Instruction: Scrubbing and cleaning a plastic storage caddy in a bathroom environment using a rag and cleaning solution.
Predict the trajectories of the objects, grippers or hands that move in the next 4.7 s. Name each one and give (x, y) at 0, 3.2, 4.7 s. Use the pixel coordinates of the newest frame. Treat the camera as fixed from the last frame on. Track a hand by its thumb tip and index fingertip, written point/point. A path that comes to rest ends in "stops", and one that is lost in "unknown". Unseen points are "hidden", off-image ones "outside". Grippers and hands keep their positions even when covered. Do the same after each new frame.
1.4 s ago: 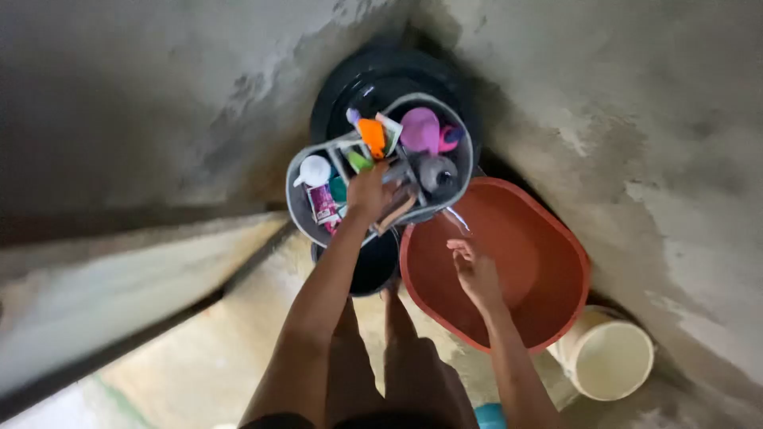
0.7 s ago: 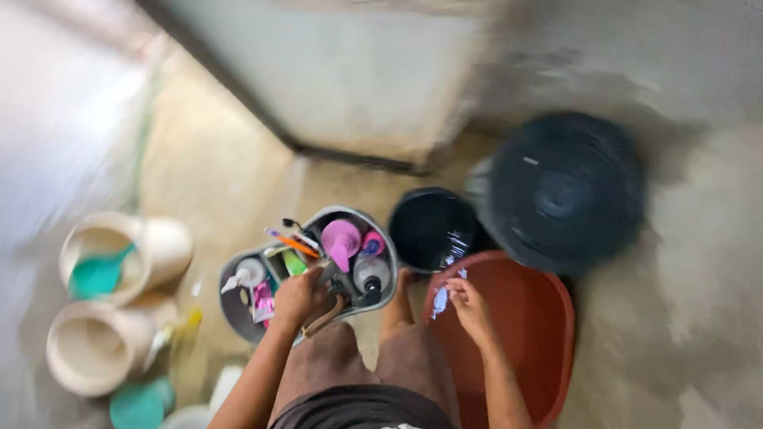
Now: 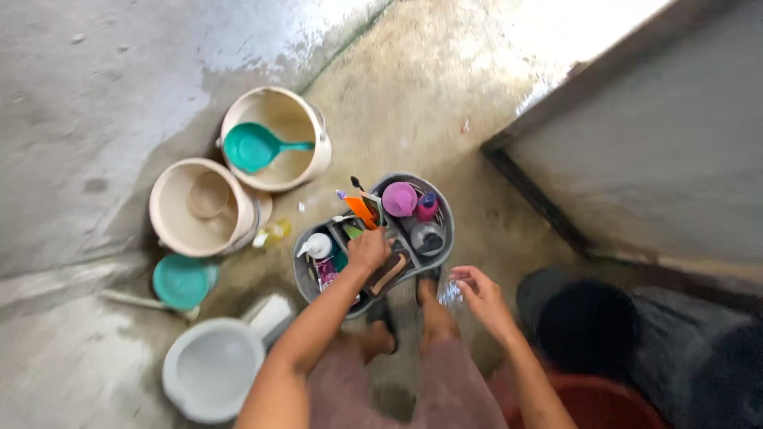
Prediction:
gray plastic caddy: (373, 247) (377, 179) (377, 179)
purple pump bottle: (399, 199) (416, 121) (416, 121)
pink bottle with blue pump: (426, 206) (415, 153) (415, 153)
clear bottle with black pump: (427, 240) (398, 176) (398, 176)
blue bottle with white pump: (317, 247) (308, 205) (308, 205)
orange comb and toothbrush bunch: (360, 210) (371, 148) (371, 148)
scrub brush with blue bristles: (387, 273) (392, 185) hidden
pink foil sachets: (325, 273) hidden (324, 246)
right hand: (461, 280)/(456, 269) (346, 201)/(340, 197) (316, 243)/(310, 234)

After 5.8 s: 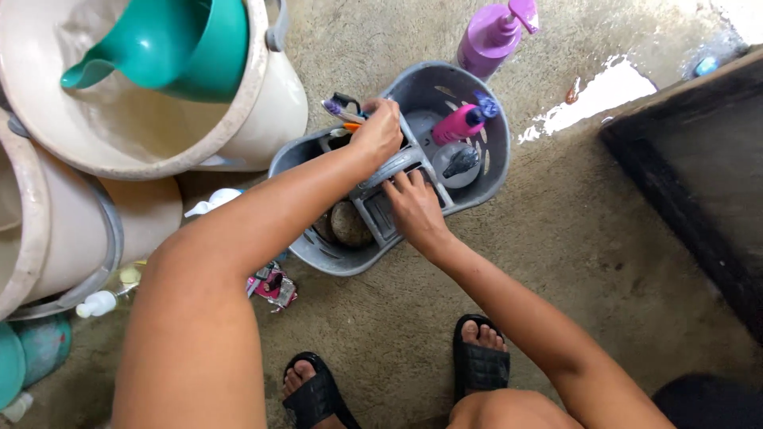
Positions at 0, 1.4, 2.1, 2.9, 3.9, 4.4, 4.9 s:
pink bottle with blue pump: (463, 123) (463, 123) (463, 123) (238, 244) (192, 300) stops
clear bottle with black pump: (457, 162) (457, 162) (457, 162) (354, 174) (287, 298) stops
orange comb and toothbrush bunch: (351, 122) (304, 148) (275, 263) (329, 299) stops
brown scrubbing stone: (348, 223) (348, 223) (348, 223) (348, 223) (363, 237) (369, 242) (393, 234)
teal water dipper: (176, 45) (176, 45) (176, 45) (176, 45) (135, 115) (119, 142) (69, 351)
left hand: (384, 136)/(377, 124) (275, 198)/(265, 182) (262, 263)/(257, 255) (223, 214)/(222, 205) unknown
right hand: (398, 200)/(384, 179) (399, 224)/(391, 213) (265, 253)/(258, 227) (362, 190)/(358, 159) (355, 253)/(318, 221) (351, 248)/(326, 220) (374, 231)/(369, 205)

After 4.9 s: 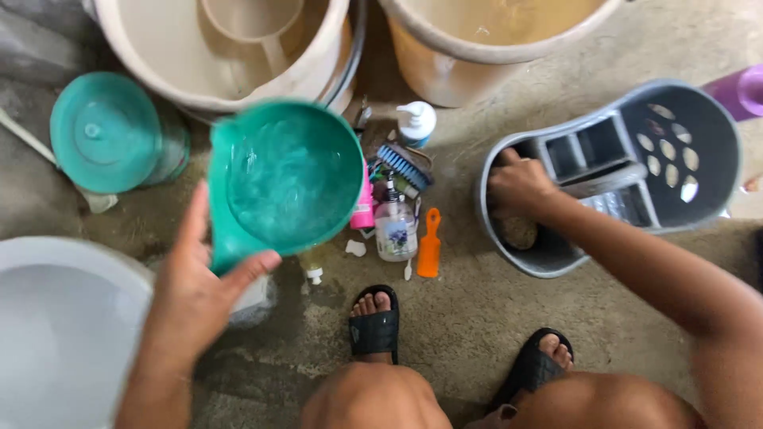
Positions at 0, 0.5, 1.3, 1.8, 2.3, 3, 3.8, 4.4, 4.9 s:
gray plastic caddy: (606, 176) (606, 176) (606, 176) (617, 221) (609, 209) (605, 217) (594, 191) stops
brown scrubbing stone: (517, 228) hidden hidden hidden (446, 226) hidden hidden hidden hidden
teal water dipper: (288, 176) (372, 181) (565, 128) (712, 107) (622, 4) outside stops
yellow dish soap bottle: (308, 262) (308, 262) (308, 262) (308, 262) (295, 247) (287, 237) outside hidden hidden
left hand: (276, 257)/(215, 176) (346, 254)/(290, 178) (518, 194)/(529, 94) (627, 159)/outside (398, 56)/(381, 46) (289, 256)/(272, 237) (760, 122)/outside unknown
right hand: (501, 216)/(508, 191) (397, 192)/(398, 171) (473, 253)/(484, 200) (546, 176)/(546, 174) (572, 223)/(566, 200) (609, 208)/(606, 179) (692, 271)/(692, 254) outside unknown

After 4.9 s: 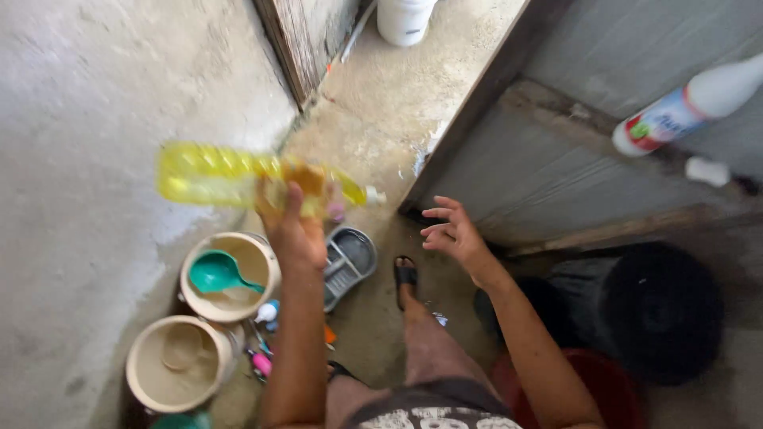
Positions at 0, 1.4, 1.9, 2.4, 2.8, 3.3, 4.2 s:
yellow dish soap bottle: (262, 181) outside outside outside outside outside outside
left hand: (299, 195)/(269, 179) outside outside outside outside outside outside
right hand: (428, 241)/(432, 216) outside (431, 4)/(428, 3) (405, 19)/(405, 21) outside outside (461, 90)/(483, 73)

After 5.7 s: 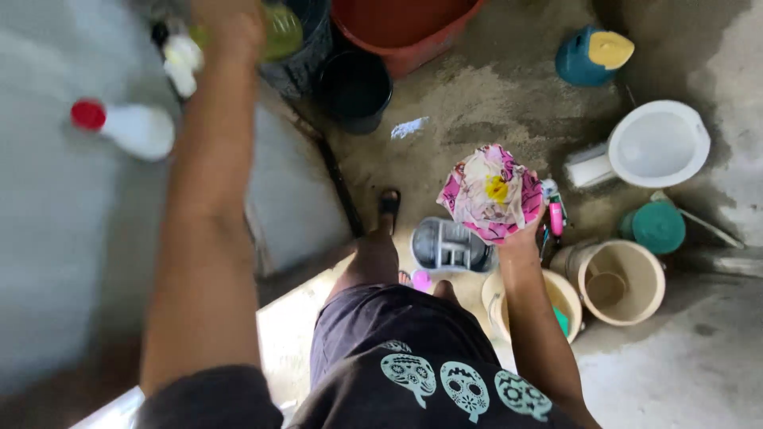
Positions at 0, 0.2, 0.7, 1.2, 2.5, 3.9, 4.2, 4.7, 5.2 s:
yellow dish soap bottle: hidden (303, 77) (307, 40) outside stops
pink and white rag: (491, 194) (494, 155) (473, 46) outside (353, 138) (190, 107) (238, 111) (306, 144) (292, 157)
white bleach bottle: (129, 127) (129, 127) (129, 127) (129, 127) (407, 167) (370, 144) (340, 143) (333, 178) (322, 172)
red bottle cap: (87, 114) (87, 114) (87, 114) (87, 114) (377, 130) (216, 145) stops
right hand: (531, 175)/(501, 159) (529, 131)/(503, 116) (488, 1)/outside outside (373, 164)/(354, 180) (233, 161)/(187, 167) (175, 89)/(200, 119) (259, 132)/(284, 164) (278, 156)/(277, 166)

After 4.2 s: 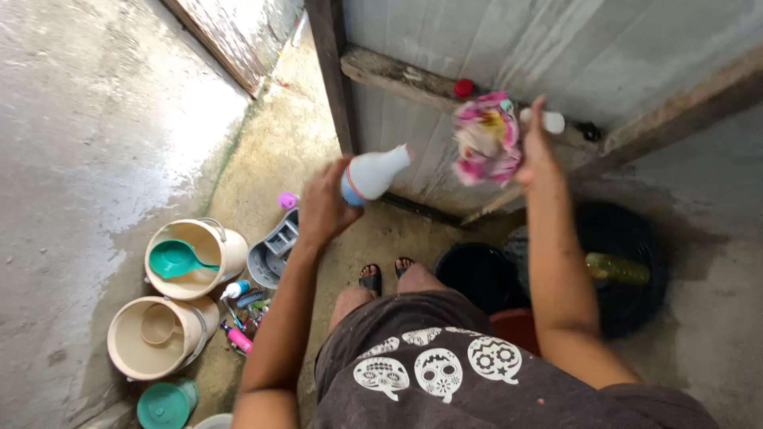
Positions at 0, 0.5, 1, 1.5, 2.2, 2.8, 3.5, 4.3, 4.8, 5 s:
gray plastic caddy: (274, 250) (274, 250) (274, 250) (274, 250) (274, 250) (274, 250) (247, 271) (251, 263) (221, 256) (210, 265)
pink and white rag: (488, 139) (418, 168) (423, 153) (443, 166) (362, 218) (302, 266) (259, 300) (196, 243) (241, 249) (221, 239)
white bleach bottle: (371, 175) (337, 139) (359, 143) (420, 41) (441, 57) stops
left hand: (363, 210)/(355, 161) (333, 138)/(352, 119) (349, 143)/(355, 116) (440, 71)/(402, 35) (358, 223)/(351, 215) (302, 267)/(289, 254) (244, 301)/(252, 283) (218, 251)/(210, 237) (247, 253)/(235, 243) (238, 249)/(248, 240)
right hand: (529, 97)/(504, 105) (444, 132)/(411, 136) (423, 137)/(422, 134) (449, 154)/(447, 150) (361, 200)/(353, 200) (359, 244)/(354, 239) (306, 246)/(305, 228) (273, 274)/(283, 257) (254, 219)/(260, 216) (243, 238)/(255, 223)

